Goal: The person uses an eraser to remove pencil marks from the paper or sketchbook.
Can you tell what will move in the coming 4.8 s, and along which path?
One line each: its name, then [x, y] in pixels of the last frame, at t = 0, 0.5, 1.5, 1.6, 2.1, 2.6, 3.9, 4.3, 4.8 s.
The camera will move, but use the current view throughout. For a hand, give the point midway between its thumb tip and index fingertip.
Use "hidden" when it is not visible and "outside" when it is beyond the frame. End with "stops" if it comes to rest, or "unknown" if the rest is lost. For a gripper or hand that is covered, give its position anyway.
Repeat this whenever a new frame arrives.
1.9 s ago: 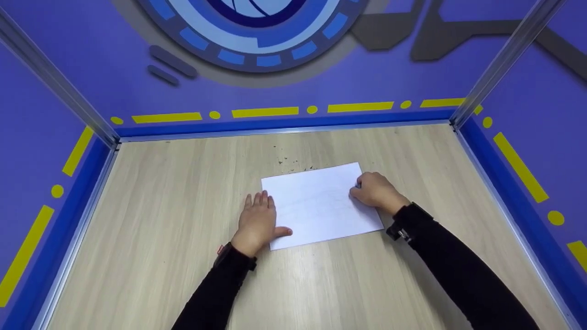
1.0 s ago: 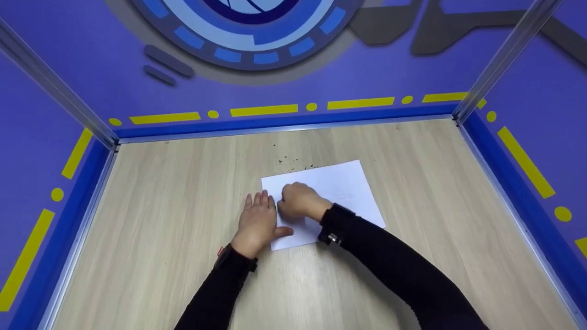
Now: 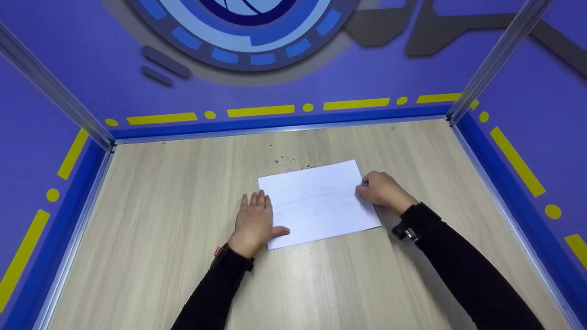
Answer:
small dark eraser: [364, 184] [362, 185] [281, 198] [287, 196] [357, 186] [361, 187] [289, 197] [311, 189] [353, 184]
right hand: [365, 193] [361, 194] [288, 210] [294, 208] [359, 196] [364, 196] [295, 207] [316, 202] [355, 194]

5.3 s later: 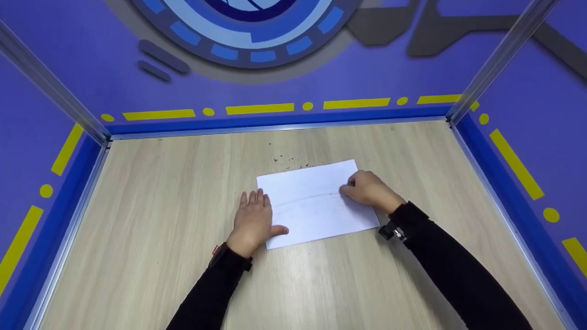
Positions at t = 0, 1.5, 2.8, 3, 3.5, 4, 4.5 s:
small dark eraser: [348, 185] [350, 186] [280, 206] [278, 206] [349, 192] [362, 190] [331, 192]
right hand: [351, 195] [351, 199] [287, 218] [283, 218] [350, 203] [367, 200] [332, 204]

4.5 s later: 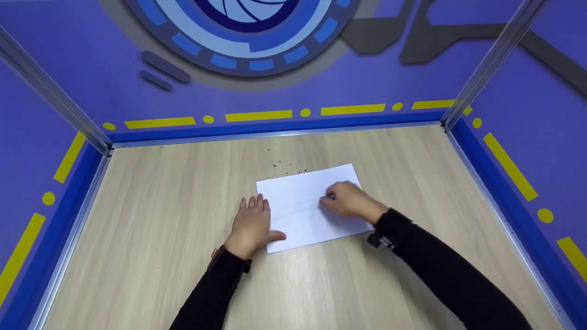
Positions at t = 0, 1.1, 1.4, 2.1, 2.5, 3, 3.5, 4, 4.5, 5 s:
small dark eraser: [329, 196] [334, 198] [352, 196] [291, 212] [283, 214] [356, 200] [343, 203] [283, 215] [294, 215] [362, 203]
right hand: [330, 207] [336, 208] [355, 205] [296, 221] [290, 222] [358, 210] [348, 211] [288, 224] [300, 223] [364, 212]

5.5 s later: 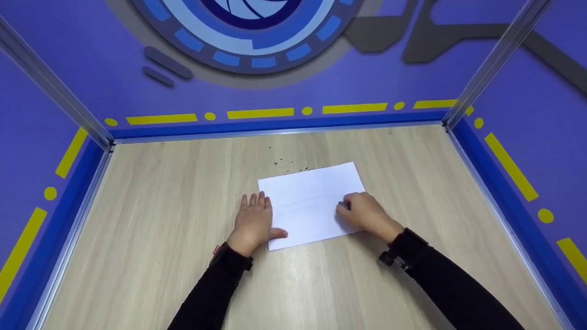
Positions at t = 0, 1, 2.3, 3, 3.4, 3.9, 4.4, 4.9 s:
small dark eraser: [344, 204] [336, 205] [306, 214] [355, 202] [364, 202] [349, 203] [294, 208] [289, 207]
right hand: [348, 213] [340, 215] [315, 222] [359, 212] [368, 211] [353, 212] [297, 217] [296, 218]

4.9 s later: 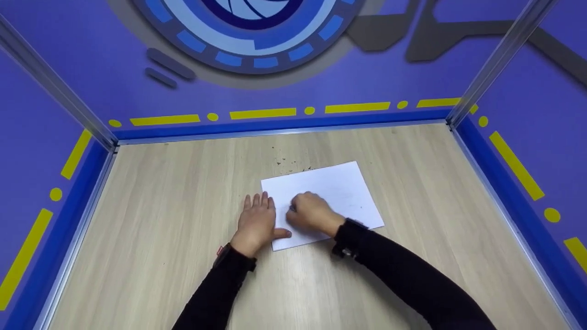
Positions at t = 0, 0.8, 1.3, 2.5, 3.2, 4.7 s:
small dark eraser: [293, 207] [357, 195] [299, 201] [359, 191] [330, 195] [360, 189]
right hand: [299, 218] [360, 206] [304, 210] [364, 201] [334, 203] [365, 197]

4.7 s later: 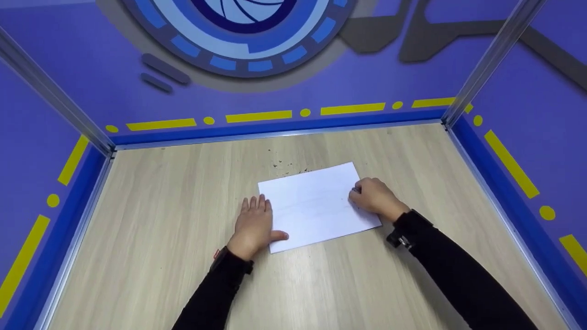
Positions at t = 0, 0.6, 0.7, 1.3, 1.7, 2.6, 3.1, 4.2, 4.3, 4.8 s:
small dark eraser: [356, 190] [329, 190] [316, 193] [282, 203] [343, 189] [336, 187] [285, 196] [358, 184] [358, 184] [321, 192]
right hand: [361, 198] [333, 200] [321, 203] [290, 212] [346, 200] [339, 196] [292, 205] [361, 195] [360, 194] [326, 203]

